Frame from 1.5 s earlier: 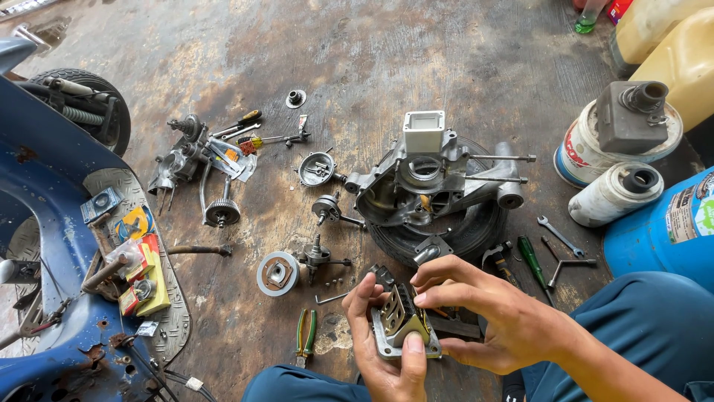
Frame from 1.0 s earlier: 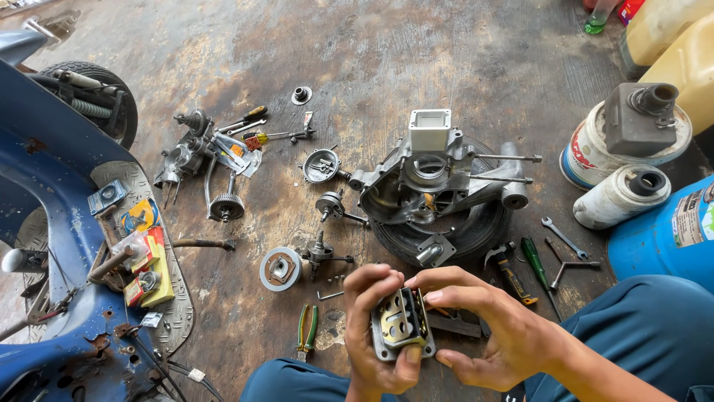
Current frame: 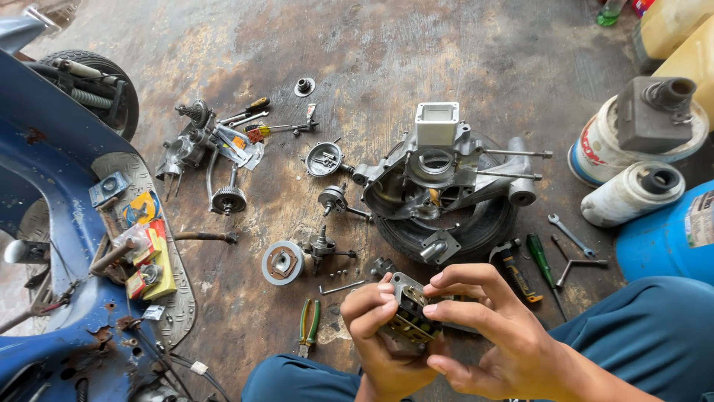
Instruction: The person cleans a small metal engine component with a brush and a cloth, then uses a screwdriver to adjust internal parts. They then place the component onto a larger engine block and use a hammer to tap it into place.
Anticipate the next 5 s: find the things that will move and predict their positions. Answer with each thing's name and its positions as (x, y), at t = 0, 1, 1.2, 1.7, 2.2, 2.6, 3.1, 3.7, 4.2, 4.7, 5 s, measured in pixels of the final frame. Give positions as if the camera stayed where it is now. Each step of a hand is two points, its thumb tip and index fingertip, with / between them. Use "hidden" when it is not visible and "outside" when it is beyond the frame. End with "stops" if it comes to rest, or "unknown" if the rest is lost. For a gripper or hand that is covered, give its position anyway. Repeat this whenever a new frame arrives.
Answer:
left hand: (443, 332)/(391, 306) (435, 335)/(404, 327) (437, 339)/(400, 326) (437, 318)/(386, 320) (435, 316)/(390, 318) (435, 319)/(392, 318) (440, 316)/(398, 322) (436, 318)/(396, 323) (434, 314)/(388, 320) (443, 321)/(394, 325) (441, 322)/(395, 326)
right hand: (433, 359)/(430, 312) (431, 349)/(433, 316) (430, 350)/(432, 315) (433, 340)/(443, 300) (437, 331)/(439, 299) (439, 326)/(442, 303) (442, 328)/(444, 295) (442, 328)/(453, 291) (455, 326)/(456, 287) (443, 331)/(447, 304) (444, 332)/(448, 303)

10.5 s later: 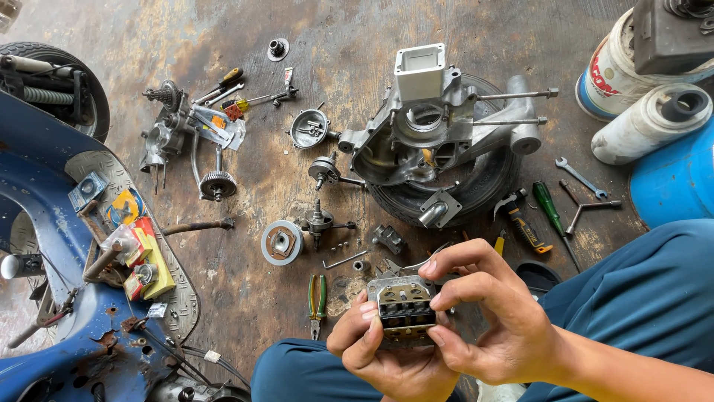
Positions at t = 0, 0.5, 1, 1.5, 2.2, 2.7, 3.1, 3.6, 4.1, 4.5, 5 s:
metal reed valve block: (404, 308) (406, 306) (407, 304) (407, 304) (406, 299) (407, 296) (405, 290) (406, 287) stops
left hand: (438, 322)/(382, 327) (440, 314)/(377, 317) (438, 313)/(378, 317) (438, 311)/(380, 314) (438, 297)/(381, 295) (435, 298)/(379, 293) (437, 301)/(381, 284) (438, 299)/(382, 282) (438, 298)/(382, 282) (436, 297)/(381, 281) (435, 293)/(377, 299)
right hand: (436, 332)/(439, 305) (434, 330)/(436, 307) (434, 328)/(439, 302) (435, 327)/(435, 305) (442, 289)/(424, 265) (443, 298)/(432, 266) (437, 319)/(427, 292) (438, 315)/(431, 286) (437, 315)/(430, 283) (437, 313)/(428, 289) (435, 318)/(430, 284)

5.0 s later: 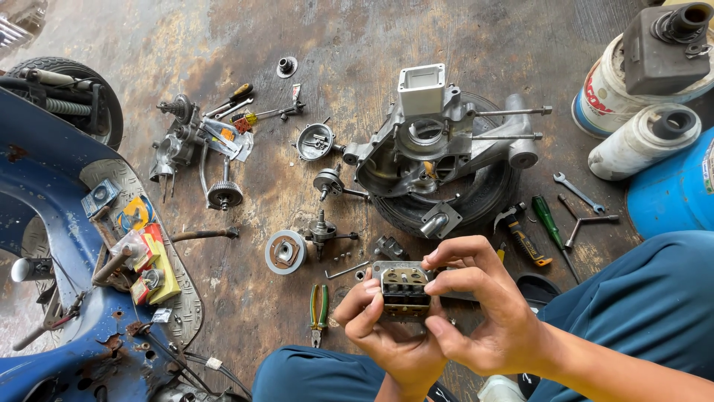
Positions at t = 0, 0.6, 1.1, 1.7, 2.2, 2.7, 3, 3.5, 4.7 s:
left hand: (435, 298)/(379, 302) (431, 302)/(385, 311) (426, 304)/(384, 317) (419, 304)/(384, 319) (426, 301)/(385, 318) stops
right hand: (435, 322)/(431, 287) (432, 317)/(432, 295) (433, 315)/(430, 296) (427, 310)/(433, 291) stops

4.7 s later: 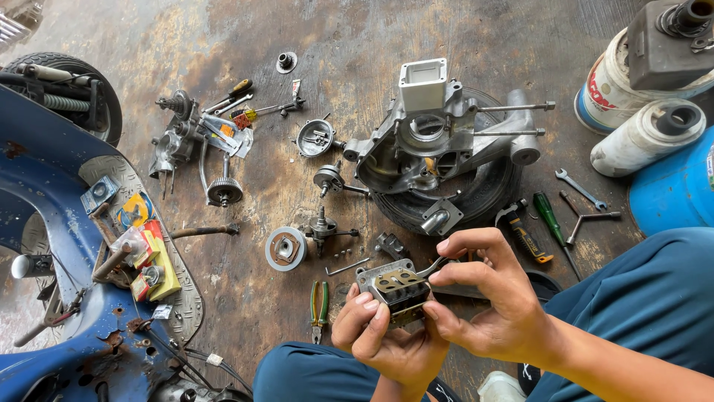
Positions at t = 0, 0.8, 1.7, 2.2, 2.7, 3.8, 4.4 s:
metal reed valve block: (397, 290) (398, 284) (337, 259) (416, 145) (420, 92) (420, 119) (433, 139)
left hand: (427, 303)/(386, 315) (429, 289)/(375, 290) (344, 279)/(317, 240) (388, 140)/(402, 143) (366, 99)/(377, 95) (427, 158)/(395, 99) (436, 172)/(410, 113)
right hand: (431, 307)/(438, 278) (433, 301)/(435, 273) (349, 289)/(337, 225) (422, 188)/(415, 114) (433, 110)/(438, 72) (432, 139)/(433, 99) (447, 166)/(439, 113)

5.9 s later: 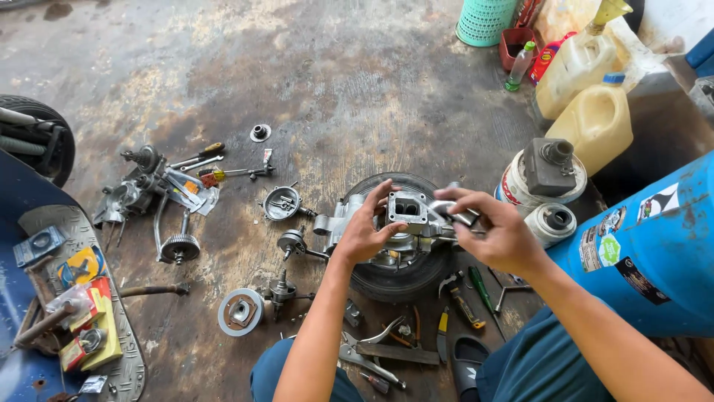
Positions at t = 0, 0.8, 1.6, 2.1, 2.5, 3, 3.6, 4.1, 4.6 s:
metal intake pipe with square flange: (457, 214) (417, 206) stops
right hand: (456, 228)/(452, 214) (436, 213)/(419, 196) (432, 223)/(424, 191) (432, 226)/(422, 189) (431, 229)/(424, 182) stops

